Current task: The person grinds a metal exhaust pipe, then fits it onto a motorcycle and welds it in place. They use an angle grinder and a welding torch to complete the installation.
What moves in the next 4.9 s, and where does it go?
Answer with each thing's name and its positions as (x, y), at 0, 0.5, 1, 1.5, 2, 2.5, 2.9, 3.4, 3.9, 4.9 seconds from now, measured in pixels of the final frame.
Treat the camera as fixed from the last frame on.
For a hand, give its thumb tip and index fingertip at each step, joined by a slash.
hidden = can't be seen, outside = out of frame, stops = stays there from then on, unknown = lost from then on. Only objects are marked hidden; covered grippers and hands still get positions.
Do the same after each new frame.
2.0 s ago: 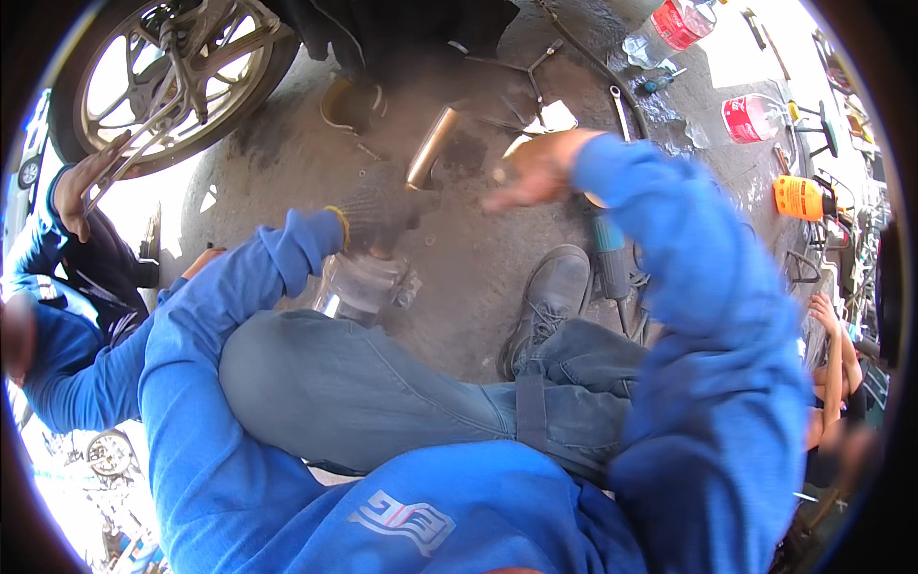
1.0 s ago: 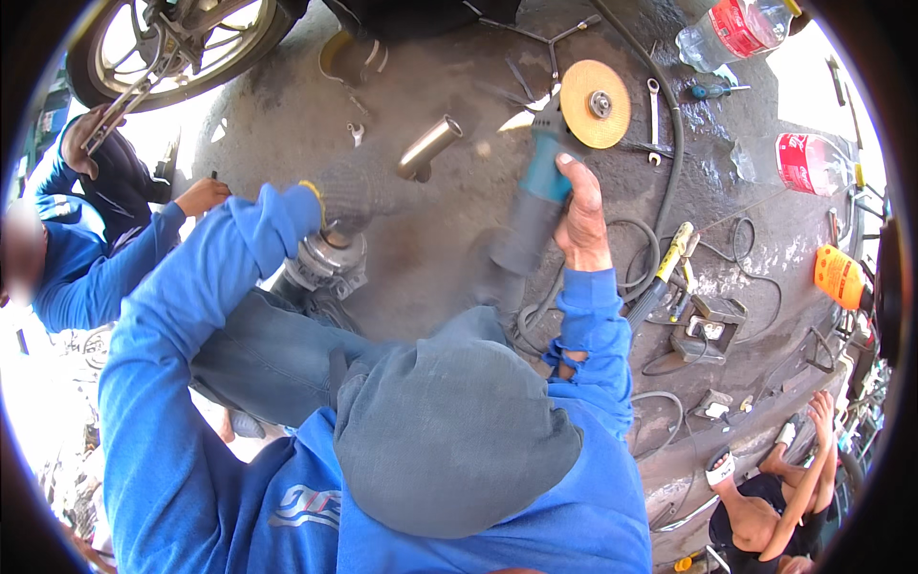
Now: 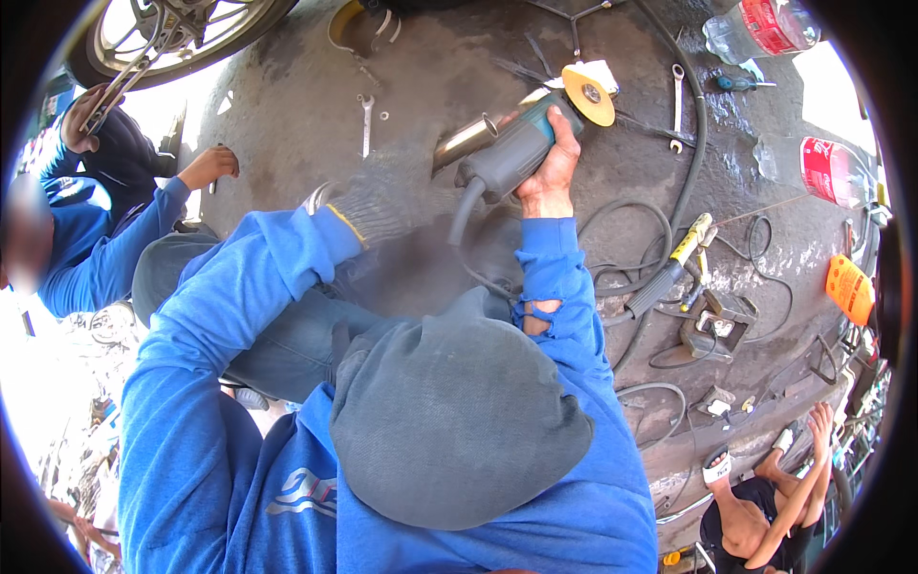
teal angle grinder with orange disc: (528, 132) (575, 136) (613, 195) (605, 199) (605, 197) (604, 195) (606, 195) (603, 194) (601, 184) (594, 176)
chrome exhaust muffler with pipe: (318, 208) (341, 225) (342, 193) (344, 192) stops
left hand: (463, 200)/(439, 138) (431, 185)/(429, 152) (482, 166)/(470, 152) (481, 172)/(474, 149) (484, 173)/(476, 153) (487, 170)/(480, 150) (490, 171)/(481, 152) stops
right hand: (560, 106)/(535, 106) (568, 112)/(568, 107) (585, 206)/(613, 166) (580, 209)/(608, 169) (580, 210)/(607, 169) (580, 207)/(607, 167) (580, 205)/(606, 167) (575, 202)/(602, 166) (573, 192)/(598, 157) (562, 187)/(587, 152)

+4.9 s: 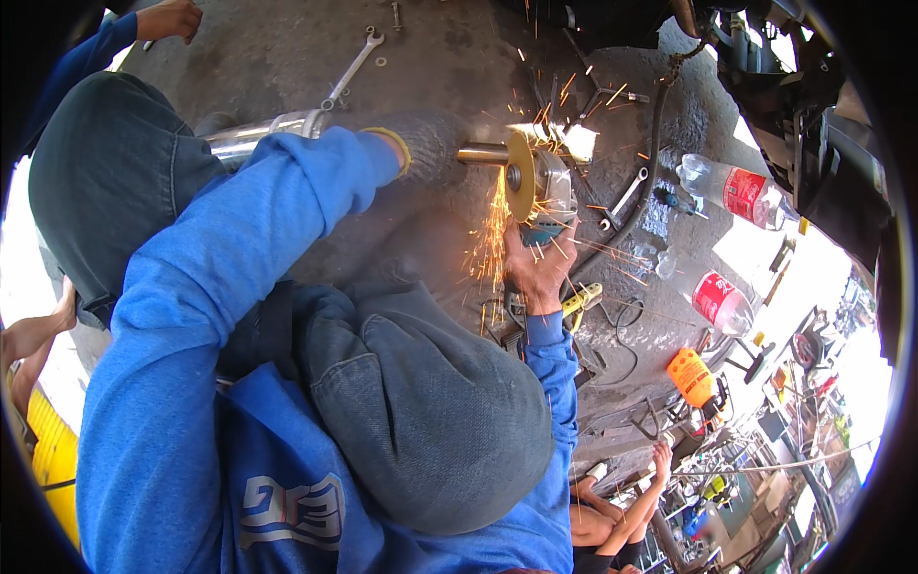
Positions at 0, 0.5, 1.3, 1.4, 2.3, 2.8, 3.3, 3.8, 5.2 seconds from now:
chrome exhaust muffler with pipe: (307, 123) (307, 124) (307, 122) (308, 123) (305, 123) (306, 124) (306, 125) (302, 121) (288, 177)
left hand: (463, 177)/(458, 156) (458, 175)/(453, 154) (452, 170)/(459, 150) (451, 171)/(457, 151) (456, 174)/(451, 154) (463, 178)/(462, 150) (445, 173)/(452, 152) (464, 171)/(449, 150) (431, 179)/(429, 150)

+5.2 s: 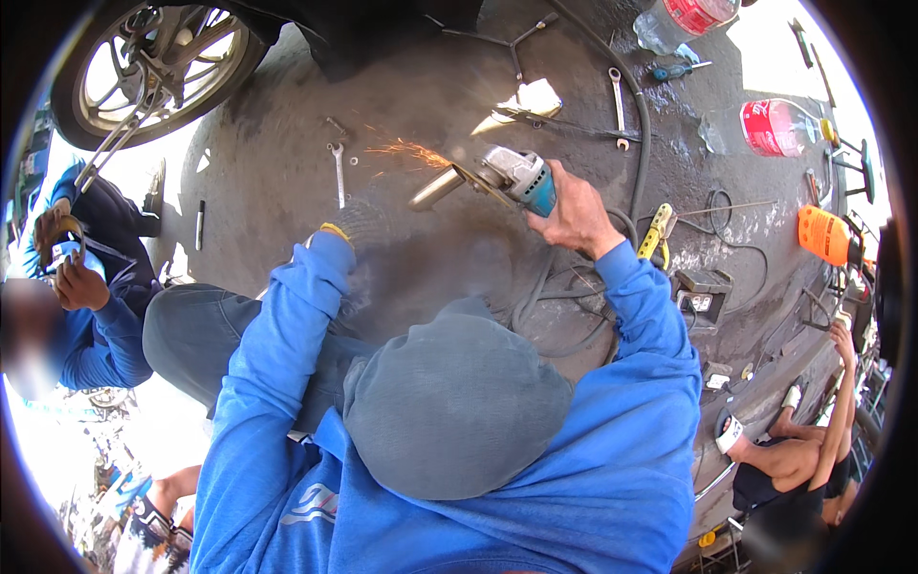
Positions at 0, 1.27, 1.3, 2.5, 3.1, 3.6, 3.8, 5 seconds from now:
teal angle grinder with orange disc: (536, 191) (587, 189) (586, 188) (540, 226) (530, 216) stops
chrome exhaust muffler with pipe: (349, 280) (342, 238) (343, 238) (365, 253) (410, 252) (374, 222) (344, 148) (84, 84)
left hand: (433, 217)/(423, 198) (445, 204)/(428, 180) (450, 207)/(433, 181) (212, 335)/(202, 326) (306, 382)/(306, 385) (207, 327)/(215, 314) (139, 312)/(145, 284) unknown
right hand: (532, 213)/(542, 166) (604, 176)/(583, 170) (606, 174)/(583, 169) (534, 248)/(574, 225) (451, 188)/(461, 209) (417, 150)/(410, 157) (394, 64)/(381, 78) outside/(147, 6)

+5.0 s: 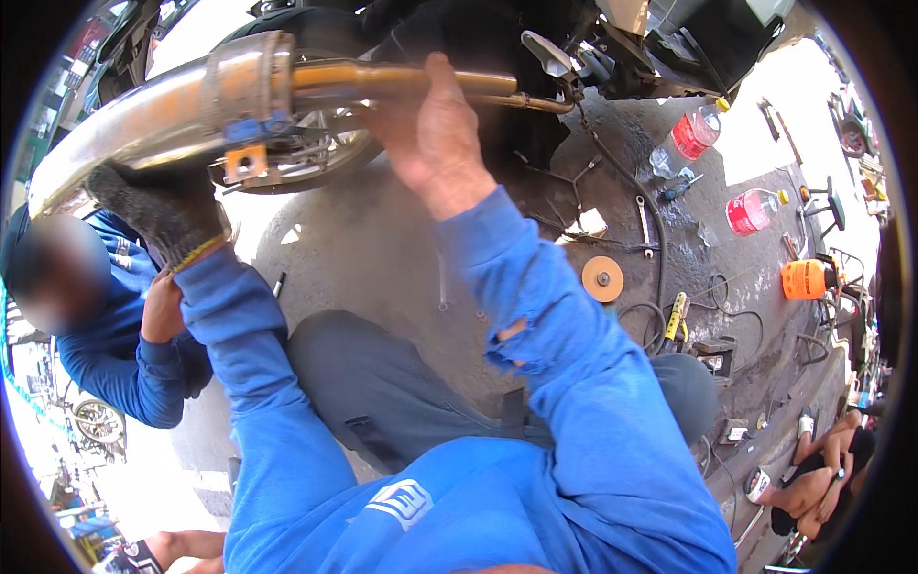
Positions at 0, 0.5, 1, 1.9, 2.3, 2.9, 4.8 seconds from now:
chrome exhaust muffler with pipe: (251, 89) (229, 105) (248, 102) (238, 103) (227, 118) (234, 105) (190, 134)
left hand: (111, 153)/(131, 118) (116, 129)/(138, 101) (181, 111)/(138, 116) (178, 108)/(144, 100) (376, 163)/(365, 141) (390, 129)/(382, 110) (423, 109)/(418, 101)
right hand: (438, 54)/(403, 66) (412, 75)/(386, 76) (423, 84)/(399, 85) (421, 95)/(393, 87) (413, 99)/(394, 96) (425, 107)/(415, 102) (456, 122)/(443, 119)

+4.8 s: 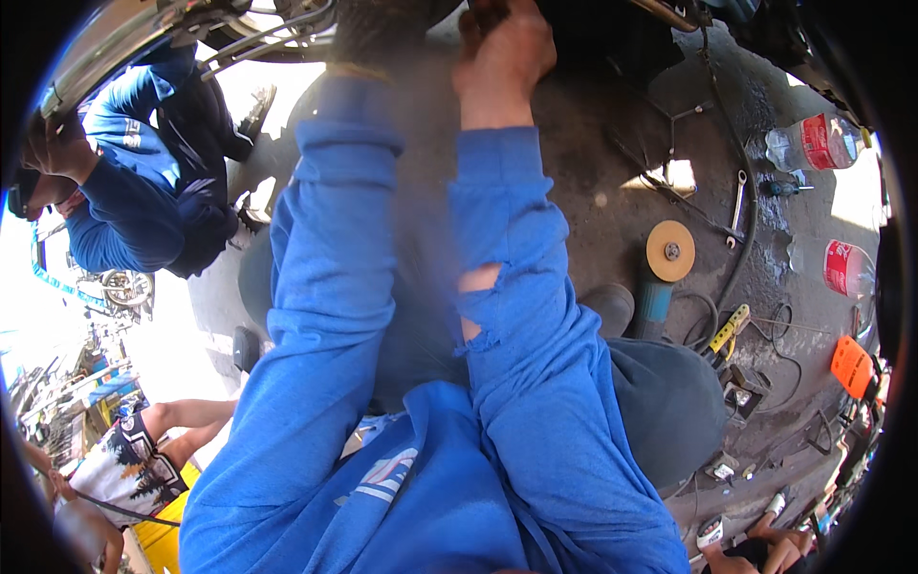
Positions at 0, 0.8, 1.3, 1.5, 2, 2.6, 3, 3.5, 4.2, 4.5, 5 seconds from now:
chrome exhaust muffler with pipe: (194, 17) (181, 6) outside outside outside outside outside outside outside outside outside
right hand: outside (601, 16)/(583, 6) unknown

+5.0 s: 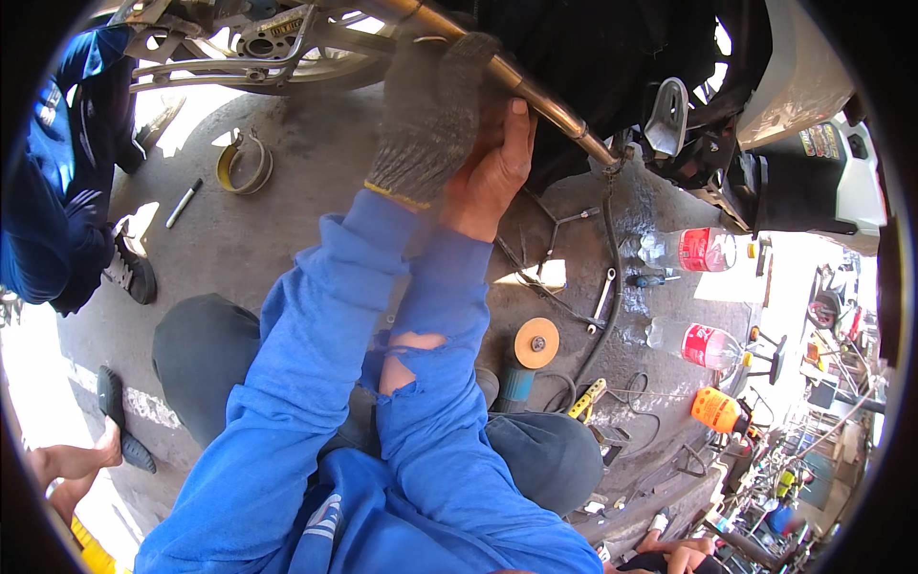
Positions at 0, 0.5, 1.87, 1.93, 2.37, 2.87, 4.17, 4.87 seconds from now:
chrome exhaust muffler with pipe: (294, 9) outside outside outside outside outside outside outside
yellow welding electrode holder: (585, 400) (585, 400) (585, 400) (585, 400) (585, 400) (585, 400) (575, 401) (582, 428)
left hand: (476, 87)/(485, 33) (457, 87)/(468, 35) (463, 57)/(448, 49) (463, 63)/(450, 51) (468, 77)/(483, 60) (482, 51)/(459, 50) (399, 26)/(399, 6) (463, 59)/(459, 48)
right hand: (515, 101)/(530, 83) (553, 150)/(589, 172) (539, 142)/(493, 92) (545, 144)/(522, 109) (488, 118)/(534, 75) (657, 208)/(659, 214) (553, 409)/(573, 422) (550, 446)/(562, 450)

